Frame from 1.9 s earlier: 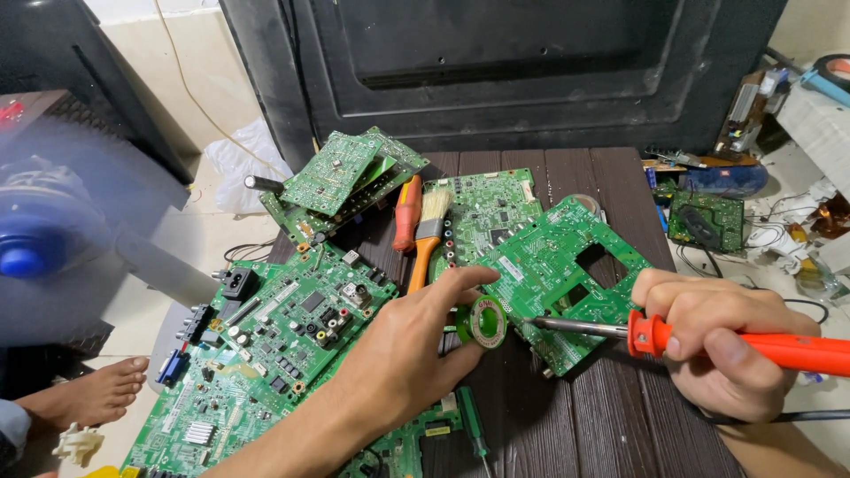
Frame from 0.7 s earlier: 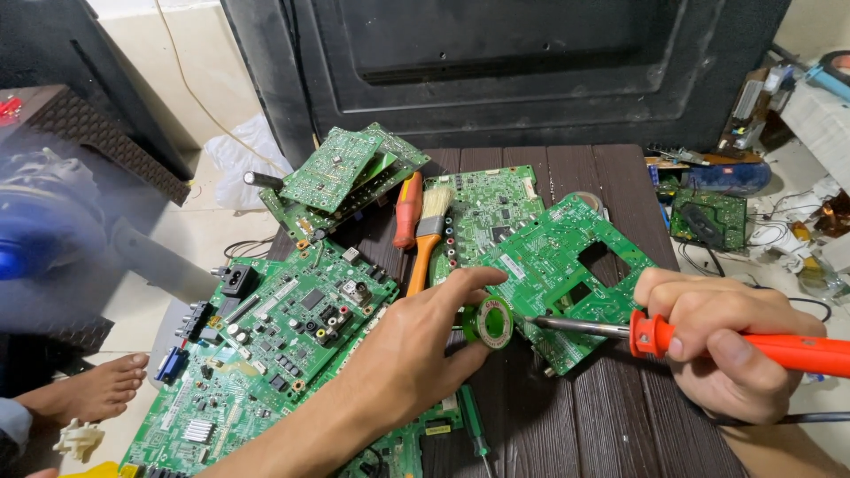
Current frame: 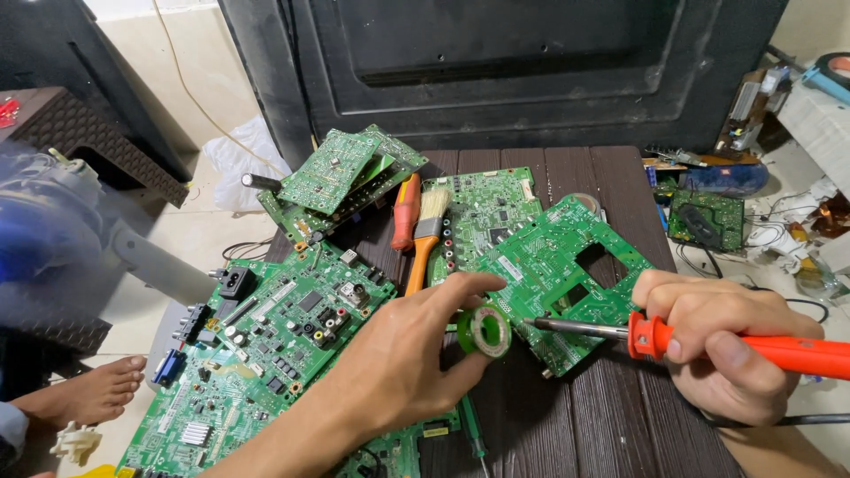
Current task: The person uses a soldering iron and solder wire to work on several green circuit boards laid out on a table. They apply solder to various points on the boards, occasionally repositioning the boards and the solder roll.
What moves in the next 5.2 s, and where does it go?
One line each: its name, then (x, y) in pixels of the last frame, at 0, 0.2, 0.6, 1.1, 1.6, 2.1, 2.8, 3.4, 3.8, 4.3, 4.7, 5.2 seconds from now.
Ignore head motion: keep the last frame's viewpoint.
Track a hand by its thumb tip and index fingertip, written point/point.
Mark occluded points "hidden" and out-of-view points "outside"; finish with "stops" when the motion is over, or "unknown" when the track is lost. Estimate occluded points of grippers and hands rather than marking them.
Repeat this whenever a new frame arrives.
orange soldering iron: (691, 341) (689, 341) (687, 345) (690, 347) (697, 344) (682, 335) (679, 333) (681, 332) (679, 332) (681, 333) (677, 334) (674, 334)
green solder wire spool: (485, 331) (469, 331) (461, 349) (449, 351) (439, 352) stops
left hand: (479, 356)/(501, 285) (464, 354)/(484, 301) (461, 380)/(471, 327) (518, 363)/(503, 364) (576, 361)/(545, 399) (561, 351)/(540, 391) (562, 349)/(549, 367) (562, 349)/(551, 370) (567, 359)/(559, 357) (563, 356)/(558, 359) (562, 356)/(557, 359) (560, 348)/(549, 364)

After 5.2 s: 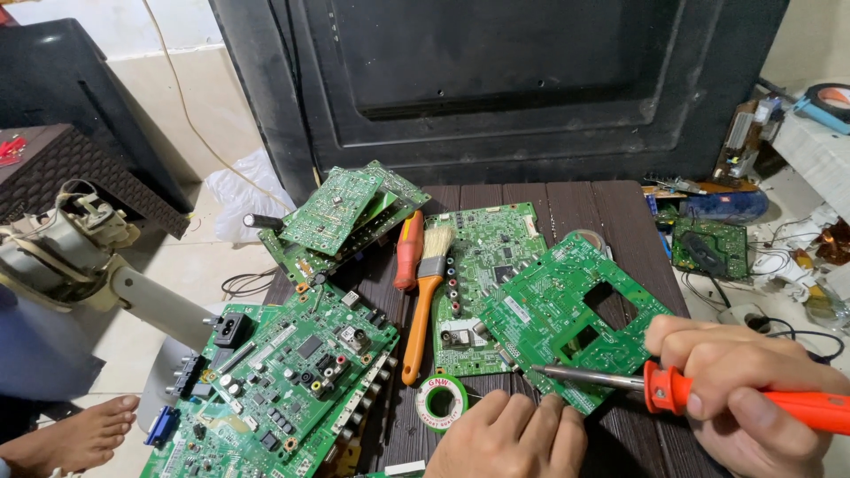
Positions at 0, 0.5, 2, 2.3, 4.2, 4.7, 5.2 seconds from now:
orange soldering iron: (696, 396) (701, 390) (766, 347) (793, 333) outside outside (745, 286)
left hand: (572, 402)/(561, 419) (574, 407)/(563, 415) (590, 412)/(580, 403) (606, 437)/(547, 469) unknown
right hand: (730, 396)/(696, 412) (751, 392)/(707, 404) (803, 397)/(781, 367) (807, 370)/(781, 342) outside outside/(845, 394) (692, 362)/(707, 299)

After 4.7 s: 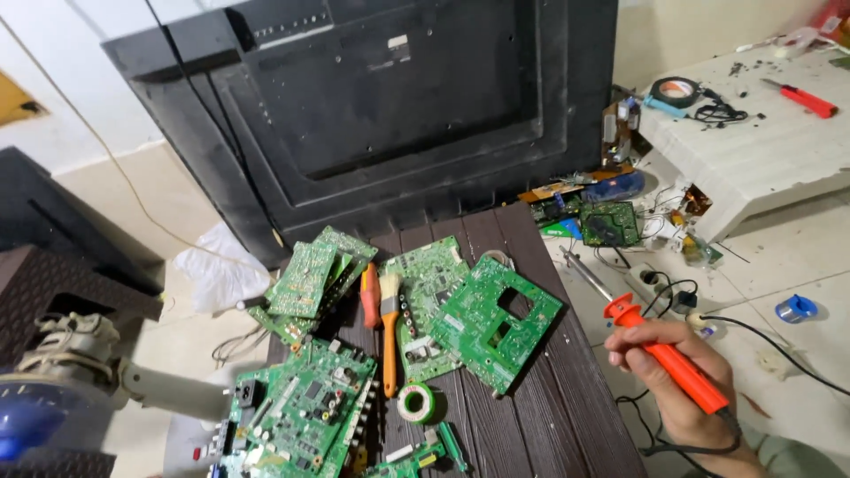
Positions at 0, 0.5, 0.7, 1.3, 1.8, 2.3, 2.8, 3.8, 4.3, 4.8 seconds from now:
orange soldering iron: (641, 331) (564, 292) (560, 284) (568, 290) (571, 328) (557, 334) (512, 319) (498, 308) (490, 301) (485, 292)
green circuit board with two cutouts: (497, 323) (489, 323) (493, 323) (494, 341) (494, 350) stops
right hand: (637, 359)/(630, 342) (545, 345)/(547, 304) (537, 344)/(544, 294) (545, 346)/(550, 301) (565, 396)/(563, 351) (551, 390)/(549, 363) (509, 371)/(505, 345) (496, 367)/(490, 330) (488, 374)/(481, 320) (484, 370)/(477, 309)

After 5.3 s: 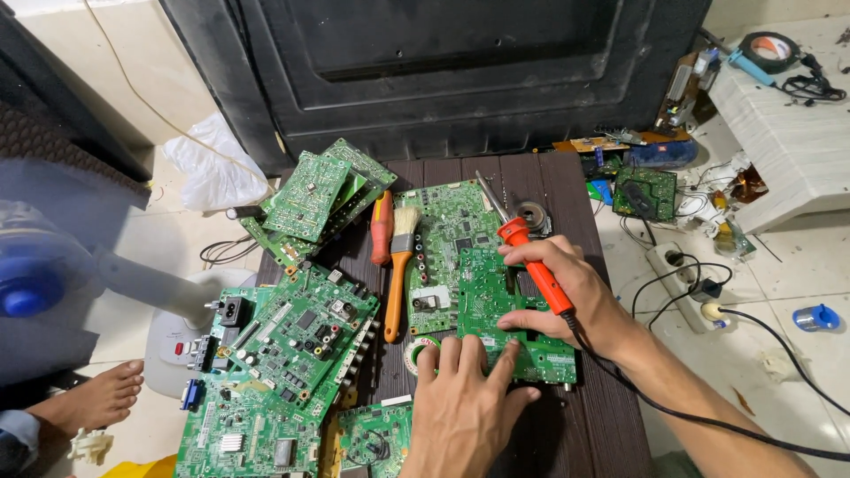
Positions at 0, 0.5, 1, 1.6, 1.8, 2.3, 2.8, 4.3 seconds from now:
orange soldering iron: (523, 246) (523, 247) (522, 246) (518, 249) (520, 249) (520, 248) (516, 252) (510, 305)
right hand: (502, 329)/(509, 264) (505, 325)/(510, 265) (503, 325)/(510, 265) (498, 331)/(503, 268) (500, 326)/(506, 268) (502, 325)/(505, 265) (503, 310)/(505, 275) (518, 335)/(505, 326)

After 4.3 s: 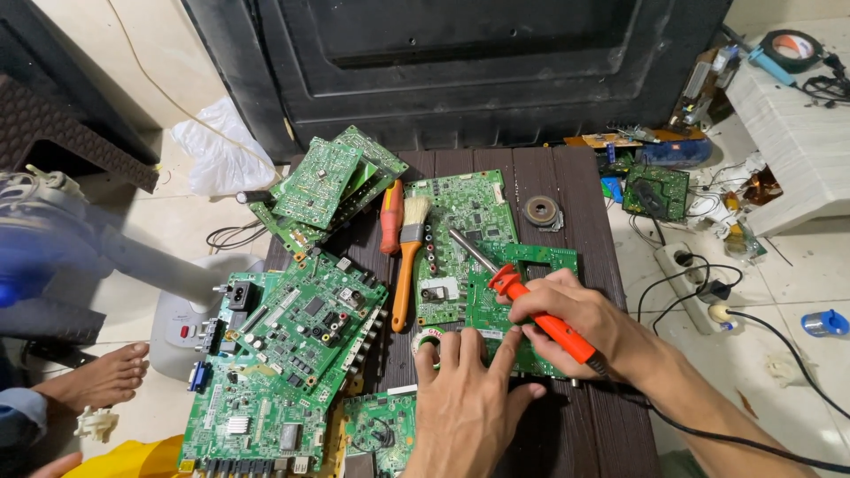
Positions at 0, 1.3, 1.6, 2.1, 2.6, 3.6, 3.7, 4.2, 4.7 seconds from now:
orange soldering iron: (522, 296) (675, 312) (675, 324) (675, 330) (671, 328) (643, 325) stops
green-handled screwdriver: hidden (458, 405) (458, 405) (473, 402) (451, 319) (467, 243) (468, 245) (484, 264) (492, 275)
left hand: (543, 386)/(511, 329) (363, 398)/(350, 366) (475, 444)/(433, 426) (466, 440)/(457, 436) (474, 366)/(468, 275) (477, 256)/(471, 193) (479, 259)/(469, 196) (495, 279)/(496, 260) (504, 292)/(510, 269)
right hand: (529, 327)/(517, 317) (699, 342)/(684, 317) (698, 355)/(684, 332) (698, 362)/(680, 338) (719, 353)/(677, 340) (683, 312)/(655, 330) stops

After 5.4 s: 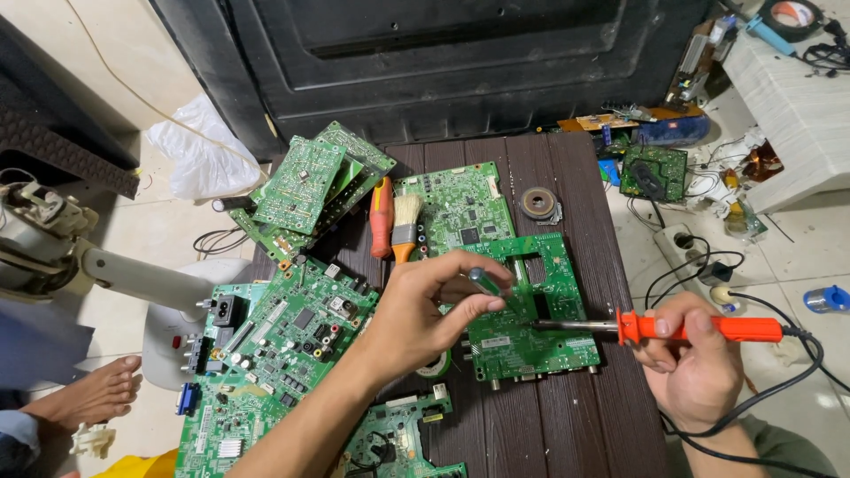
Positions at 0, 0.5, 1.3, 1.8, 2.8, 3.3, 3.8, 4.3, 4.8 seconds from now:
orange soldering iron: (652, 327) (652, 327) (646, 330) (645, 331) (645, 329) (651, 331) (648, 332) (646, 332) (637, 356)
green-handled screwdriver: (489, 287) (493, 290) (491, 293) (492, 293) (497, 302) stops
left hand: (503, 303)/(508, 279) (504, 311)/(513, 283) (503, 312)/(511, 284) (503, 313)/(512, 287) (508, 320)/(517, 295) stops
right hand: (696, 316)/(663, 335) (696, 317)/(662, 336) (689, 322)/(656, 340) (685, 322)/(655, 342) (683, 316)/(653, 334) (694, 325)/(661, 340) (691, 326)/(659, 342) (689, 328)/(658, 342) (670, 374)/(644, 381)

